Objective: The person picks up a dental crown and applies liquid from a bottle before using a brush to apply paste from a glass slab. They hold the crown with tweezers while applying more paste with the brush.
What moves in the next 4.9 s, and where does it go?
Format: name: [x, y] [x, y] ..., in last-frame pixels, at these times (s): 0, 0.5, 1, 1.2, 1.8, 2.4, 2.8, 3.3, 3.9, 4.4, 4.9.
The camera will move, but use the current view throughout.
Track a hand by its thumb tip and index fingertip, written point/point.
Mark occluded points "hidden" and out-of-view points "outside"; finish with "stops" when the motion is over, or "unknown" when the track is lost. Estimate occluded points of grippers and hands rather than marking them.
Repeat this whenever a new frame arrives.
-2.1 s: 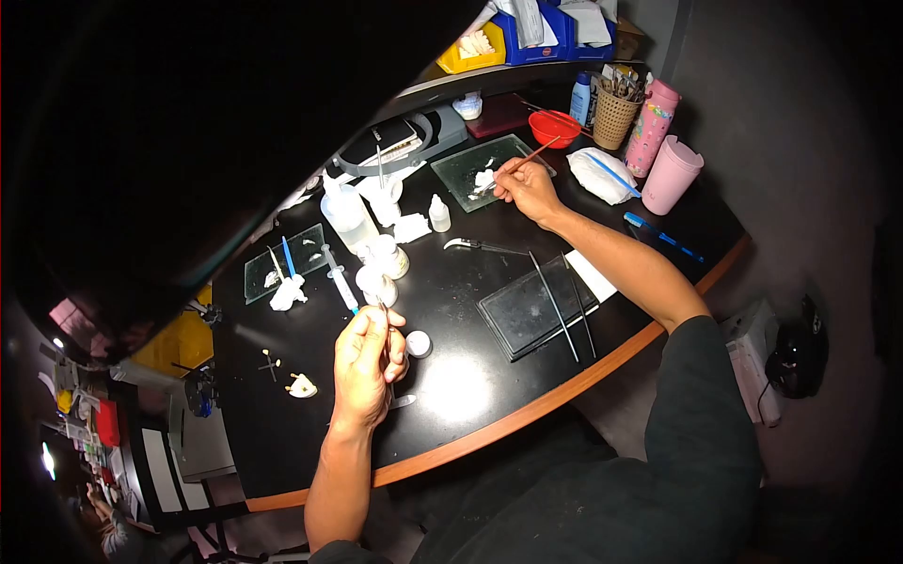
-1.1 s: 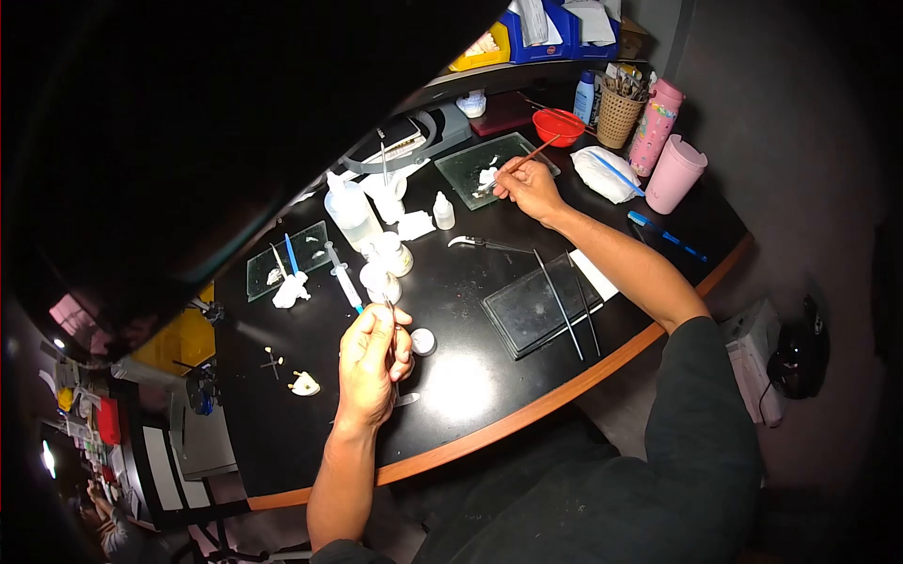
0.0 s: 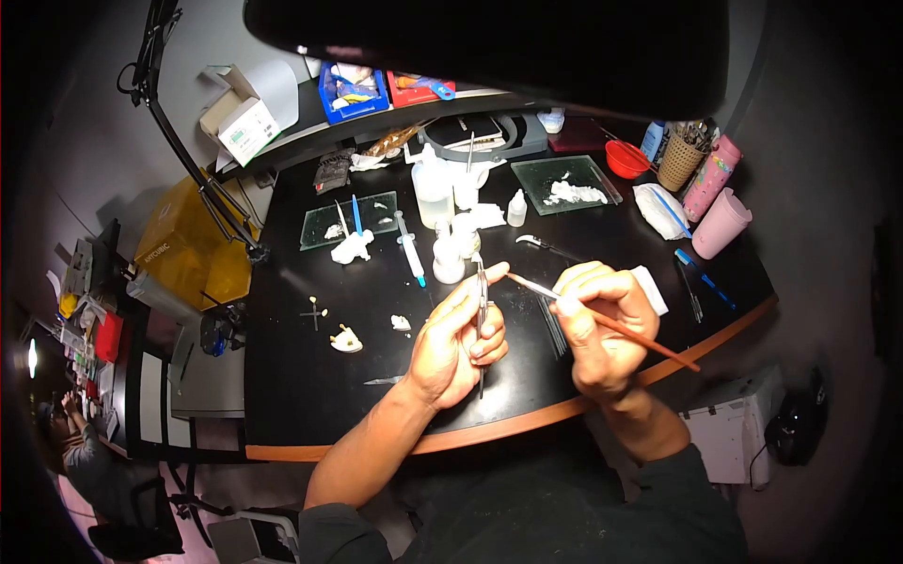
brush with reddish-brown handle: [602, 319] [544, 343] [540, 346] [539, 348] [534, 350] [534, 349] [534, 349] [538, 354] [529, 351] stops
left hand: [471, 289]/[501, 269] [466, 286]/[501, 269] [472, 292]/[504, 291] stops
right hand: [564, 304]/[575, 298] [515, 315]/[519, 302] [512, 316]/[518, 307] [510, 317]/[518, 309] [508, 316]/[511, 308] [505, 318]/[512, 309] [509, 318]/[512, 310] [514, 319]/[516, 310] [505, 316]/[512, 310] stops

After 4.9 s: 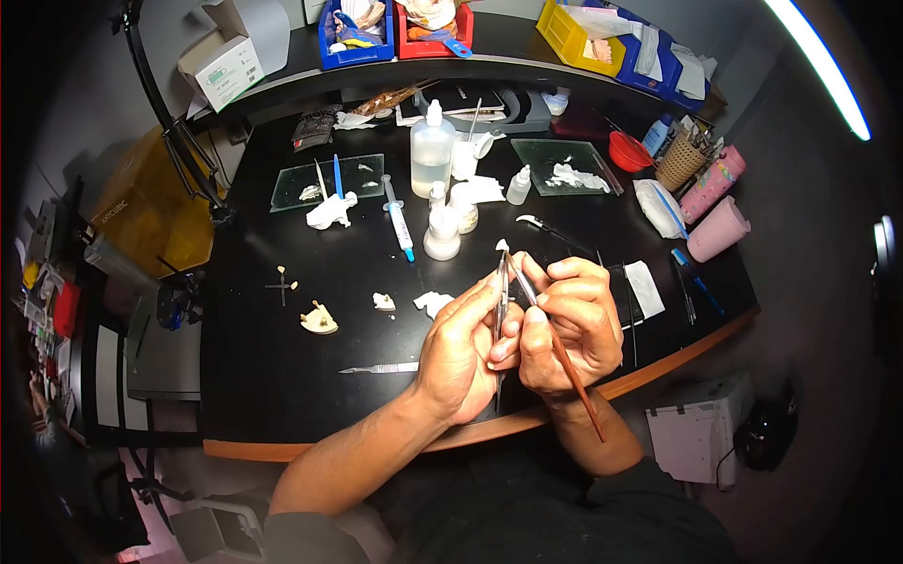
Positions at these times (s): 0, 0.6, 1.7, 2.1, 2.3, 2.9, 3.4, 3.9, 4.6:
brush with reddish-brown handle: [559, 347] [559, 347] [578, 336] [707, 347] [533, 371] [534, 378] [583, 392] [617, 397] [543, 381]
metal tweezers: [501, 314] [501, 314] [496, 312] [482, 309] [487, 314] [496, 317] stops
small white dental crown: [502, 245] [501, 245] [491, 243] [461, 231] [468, 232] [484, 238] [483, 245] stops
left hand: [490, 275]/[523, 267] [491, 274]/[524, 264] [485, 274]/[521, 260] [472, 277]/[499, 254] [481, 282]/[505, 255] [495, 289]/[519, 264] [493, 297]/[518, 263] [498, 302]/[521, 267] [499, 303]/[520, 264]
right hand: [531, 306]/[543, 300] [530, 305]/[543, 299] [550, 292]/[557, 287] [668, 328]/[636, 313] [550, 373]/[558, 366] [547, 378]/[557, 376] [555, 384]/[573, 382] [570, 390]/[590, 385] [548, 388]/[562, 381]

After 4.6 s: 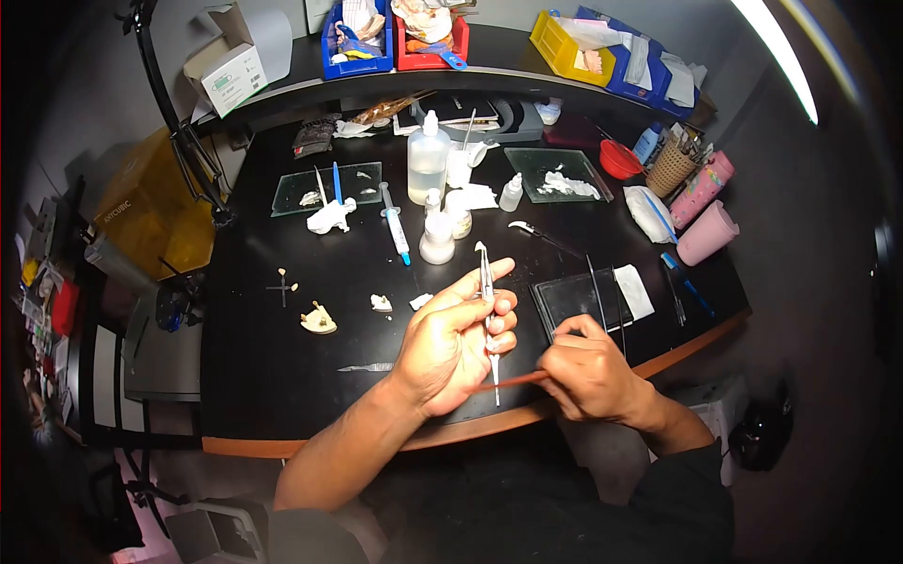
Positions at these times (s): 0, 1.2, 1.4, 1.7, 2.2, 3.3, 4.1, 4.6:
brush with reddish-brown handle: [533, 376] [557, 386] [561, 372] [682, 347] [621, 309] [570, 326] [592, 297] [583, 301]
metal tweezers: [491, 319] [488, 316] [486, 311] [495, 315] [497, 317] [479, 305] stops
small white dental crown: [480, 247] [477, 242] [475, 240] [494, 243] [497, 246] [496, 258] [497, 265] [497, 265]
left hand: [491, 300]/[510, 265] [487, 299]/[506, 263] [487, 291]/[506, 256] [493, 287]/[522, 265] [491, 280]/[526, 267] [489, 286]/[510, 291] stops
right hand: [538, 383]/[552, 376] [537, 380]/[557, 374] [543, 361]/[557, 356] [638, 339]/[620, 304] [569, 282]/[573, 268] [535, 298]/[544, 285] [520, 277]/[535, 272] [515, 278]/[530, 272]

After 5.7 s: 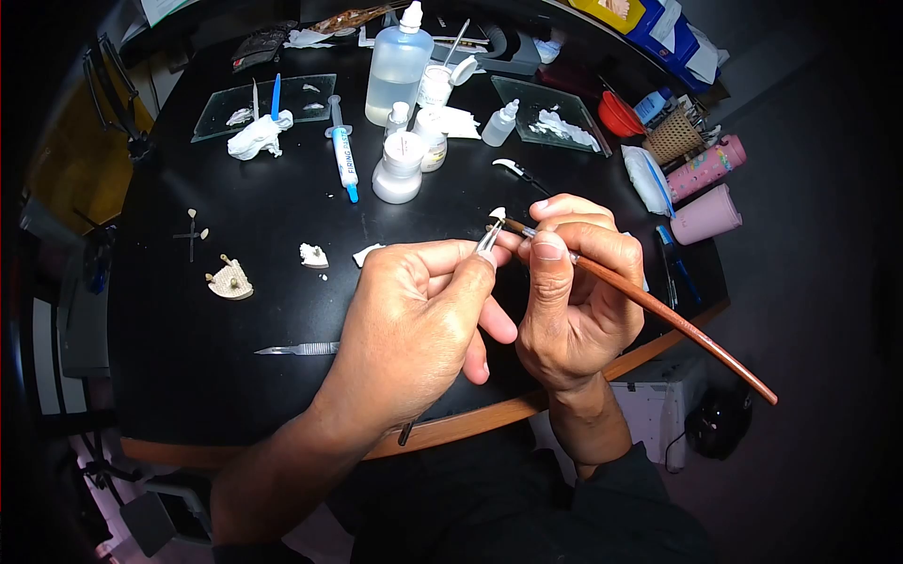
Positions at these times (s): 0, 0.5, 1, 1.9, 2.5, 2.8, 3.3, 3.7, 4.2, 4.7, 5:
brush with reddish-brown handle: [639, 296] [639, 298] [639, 299] [639, 300] [625, 301] [613, 305] stops
right hand: [528, 237]/[549, 231] [527, 234]/[550, 232] [531, 237]/[551, 236] [531, 237]/[552, 234] [570, 256]/[578, 241] [551, 264]/[561, 251] stops

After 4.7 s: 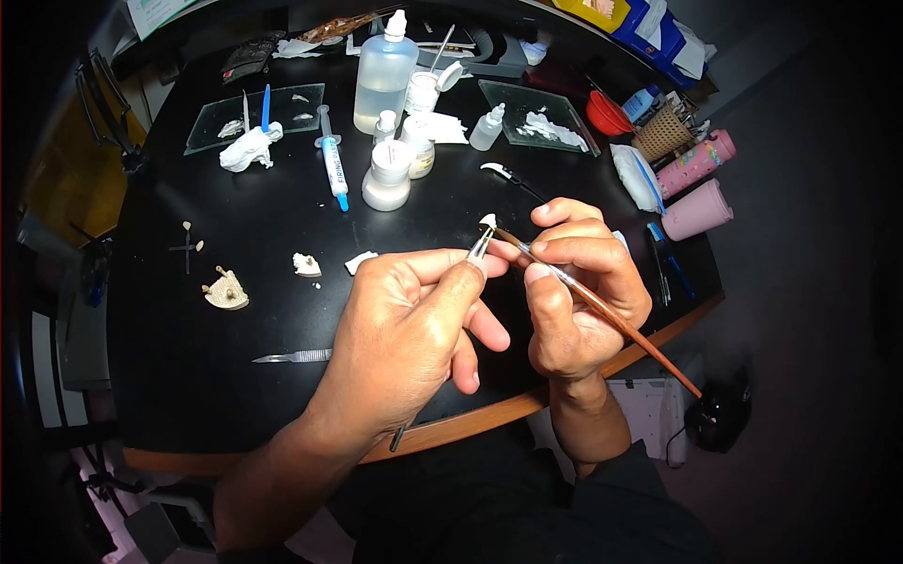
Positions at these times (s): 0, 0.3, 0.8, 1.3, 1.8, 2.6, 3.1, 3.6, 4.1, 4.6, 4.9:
brush with reddish-brown handle: [601, 306] [598, 310] [595, 310] [600, 306] [601, 305] [613, 303] [675, 270] [611, 142] [587, 141] [655, 196] [726, 273]
metal tweezers: [459, 286] [459, 303] [459, 303] [459, 303] [458, 298] [466, 293] [451, 303] [442, 300] [439, 297] [441, 302] [456, 295]
small white dental crown: [488, 220] [485, 218] [486, 219] [487, 219] [487, 219] [495, 221] [481, 211] [472, 201] [467, 199] [471, 201] [460, 184]
left hand: [477, 256]/[503, 274] [469, 256]/[502, 275] [471, 254]/[502, 275] [472, 254]/[502, 275] [474, 253]/[503, 275] [477, 259]/[507, 272] [468, 252]/[494, 263] [458, 245]/[489, 253] [455, 239]/[486, 250] [458, 243]/[488, 253] [466, 233]/[495, 238]
right hand: [540, 265]/[543, 254] [538, 264]/[542, 252] [534, 261]/[537, 254] [537, 263]/[542, 251] [534, 262]/[541, 249] [545, 266]/[552, 254] [634, 231]/[633, 216] [573, 135]/[567, 134] [553, 140]/[552, 140] [602, 172]/[607, 167] [648, 240]/[655, 234]

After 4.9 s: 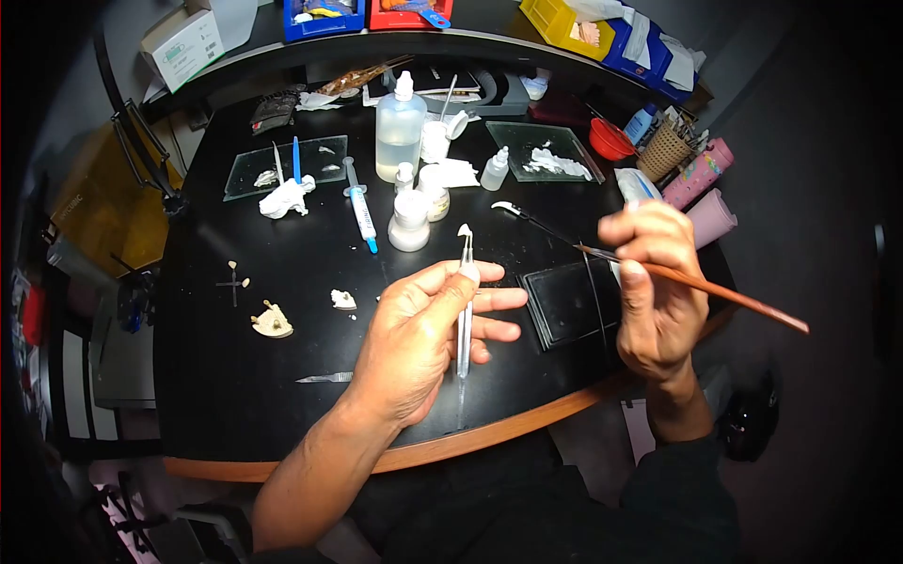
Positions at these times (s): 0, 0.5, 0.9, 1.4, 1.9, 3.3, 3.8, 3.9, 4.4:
brush with reddish-brown handle: [691, 281] [517, 377] [574, 399] [593, 301] [625, 290] [643, 137] [668, 185] [672, 189] [679, 185]
metal tweezers: [466, 319] [475, 321] [477, 324] [472, 363] [503, 317] [407, 248] [416, 250] [416, 248] [408, 243]
small white dental crown: [464, 230] [447, 227] [456, 228] [515, 263] [556, 227] [489, 260] [503, 266] stops
left hand: [470, 269]/[496, 271] [473, 268]/[495, 267] [478, 269]/[499, 277] [512, 299]/[517, 327] [476, 312]/[490, 264] [426, 241]/[437, 240] [437, 245]/[450, 241] [437, 246]/[450, 241] [428, 243]/[446, 241]
right hand: [618, 261]/[624, 255] [551, 375]/[547, 356] [565, 352]/[571, 334] [528, 295]/[544, 270] [556, 245]/[575, 242] [631, 143]/[630, 143] [658, 183]/[656, 184] [662, 185]/[660, 191] [671, 177]/[659, 179]

